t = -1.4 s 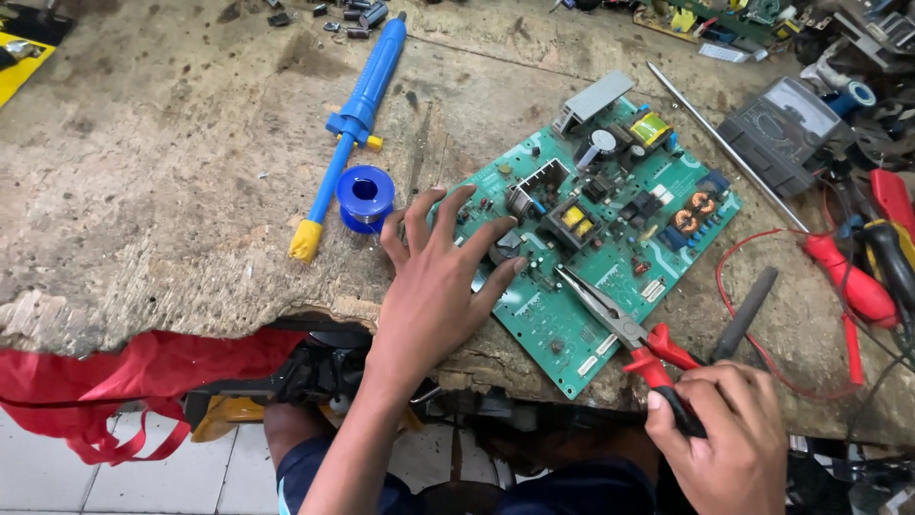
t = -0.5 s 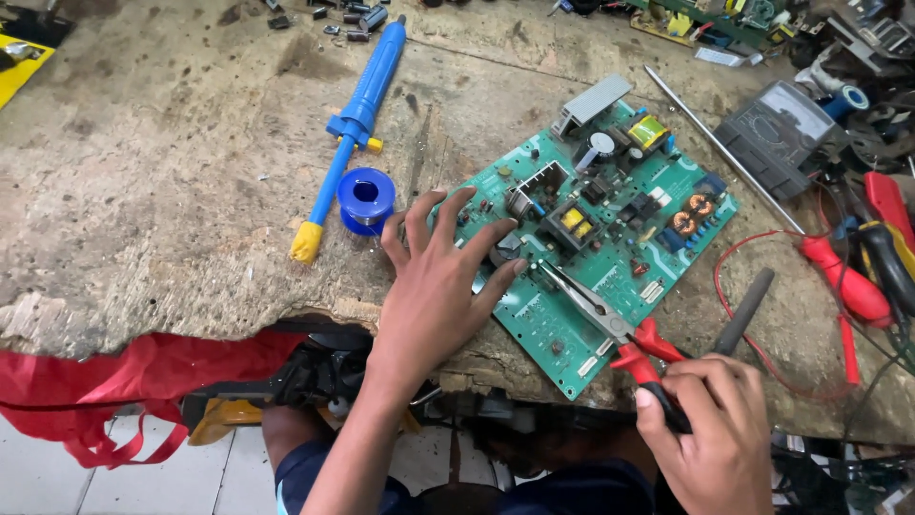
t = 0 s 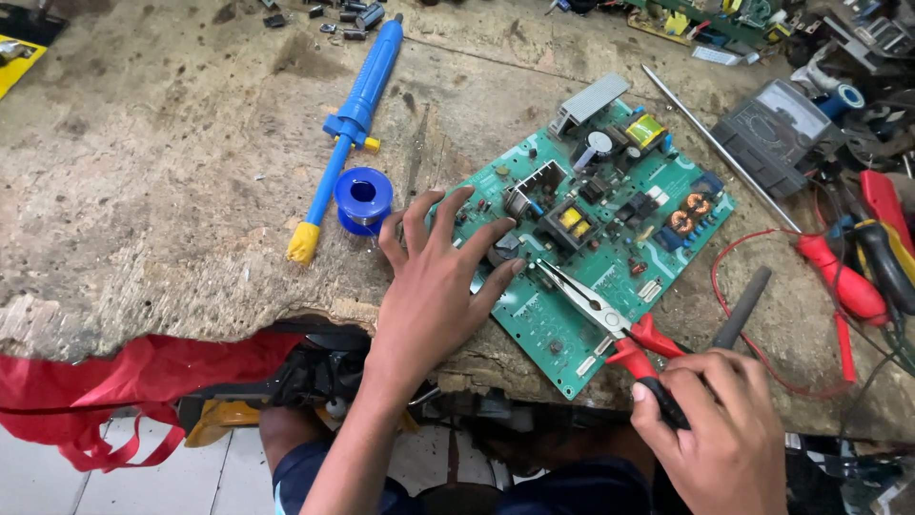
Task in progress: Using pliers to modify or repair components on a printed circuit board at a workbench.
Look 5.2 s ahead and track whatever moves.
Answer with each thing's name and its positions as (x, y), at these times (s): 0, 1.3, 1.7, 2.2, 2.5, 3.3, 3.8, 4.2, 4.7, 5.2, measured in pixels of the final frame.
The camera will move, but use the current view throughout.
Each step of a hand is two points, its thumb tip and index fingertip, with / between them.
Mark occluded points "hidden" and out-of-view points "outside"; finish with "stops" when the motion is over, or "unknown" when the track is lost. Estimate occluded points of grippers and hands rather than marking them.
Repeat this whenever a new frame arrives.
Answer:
red-handled needle-nose pliers: (620, 329) (615, 335) (627, 342) (628, 339) (620, 331) (651, 356) (645, 347) (647, 343) (641, 339) (666, 341)
right hand: (645, 381)/(661, 384) (636, 390)/(652, 389) (652, 398)/(667, 396) (648, 396)/(665, 399) (642, 390)/(661, 391) (676, 407)/(688, 419) (671, 397)/(688, 408) (672, 394)/(691, 404) (665, 387)/(687, 399) (690, 391)/(712, 406)

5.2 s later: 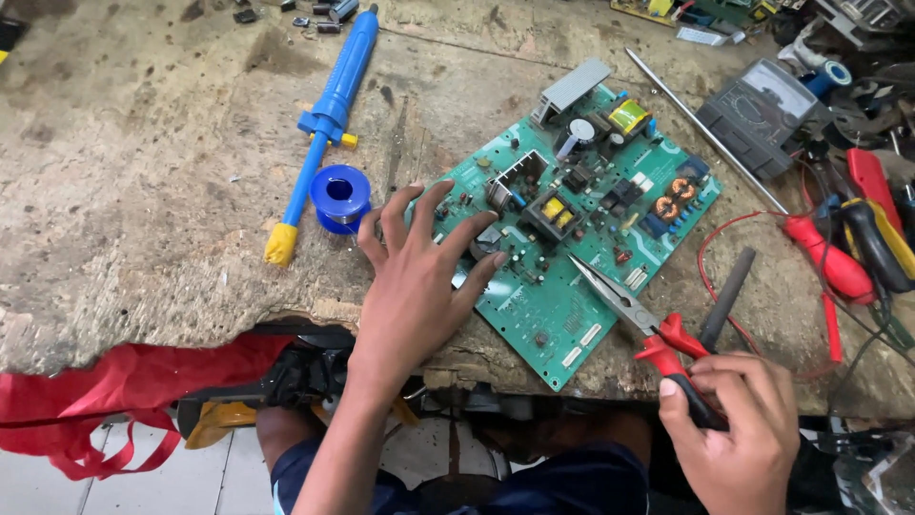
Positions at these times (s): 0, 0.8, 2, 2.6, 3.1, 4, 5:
red-handled needle-nose pliers: (648, 328) (645, 317) (660, 369) (649, 401) (649, 411) (637, 402) (699, 386)
right hand: (672, 377)/(694, 391) (667, 366)/(689, 376) (691, 421)/(708, 428) (664, 433)/(690, 460) (666, 450)/(689, 459) (659, 437)/(685, 459) (719, 425)/(737, 445)

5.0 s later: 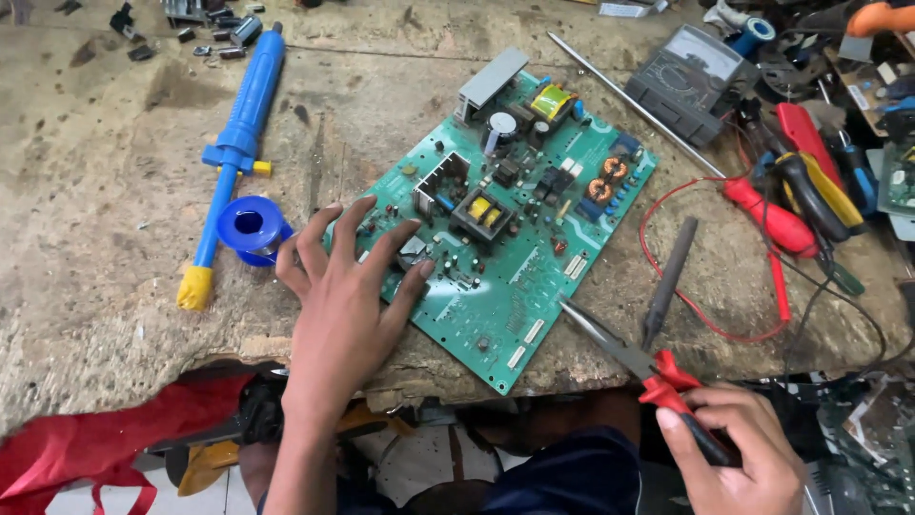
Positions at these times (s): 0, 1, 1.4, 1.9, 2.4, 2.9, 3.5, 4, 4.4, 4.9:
red-handled needle-nose pliers: (645, 369) (635, 285) (633, 281) (648, 284) (616, 268) (607, 260) (631, 262) (644, 285) (645, 285) (696, 278)
right hand: (667, 406)/(687, 424) (651, 319)/(678, 337) (642, 320)/(667, 328) (659, 324)/(684, 329) (626, 306)/(655, 312) (623, 300)/(650, 301) (641, 300)/(676, 314) (661, 322)/(691, 347) (654, 323)/(683, 337) (710, 309)/(734, 329)

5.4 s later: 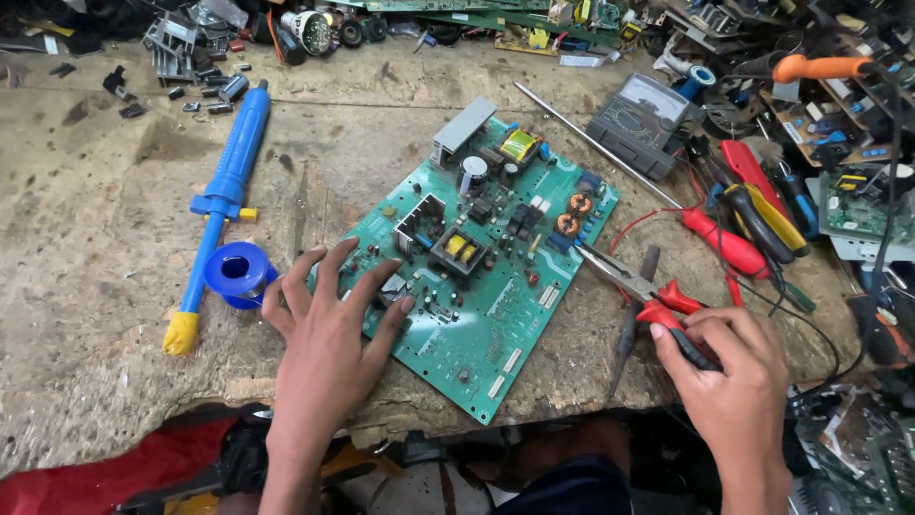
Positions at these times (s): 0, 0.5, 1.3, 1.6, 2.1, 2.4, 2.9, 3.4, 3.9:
green printed circuit board: (475, 263) (474, 264) (441, 255) stops
left hand: (410, 304)/(402, 275) (409, 304)/(401, 276) (360, 276)/(348, 248) stops
right hand: (659, 328)/(684, 339) (672, 326)/(694, 349) (655, 341)/(681, 354) (644, 342)/(668, 351) (654, 336)/(676, 349) (667, 335)/(696, 351) (651, 331)/(675, 338) (657, 330)/(681, 342) (662, 326)/(687, 339)

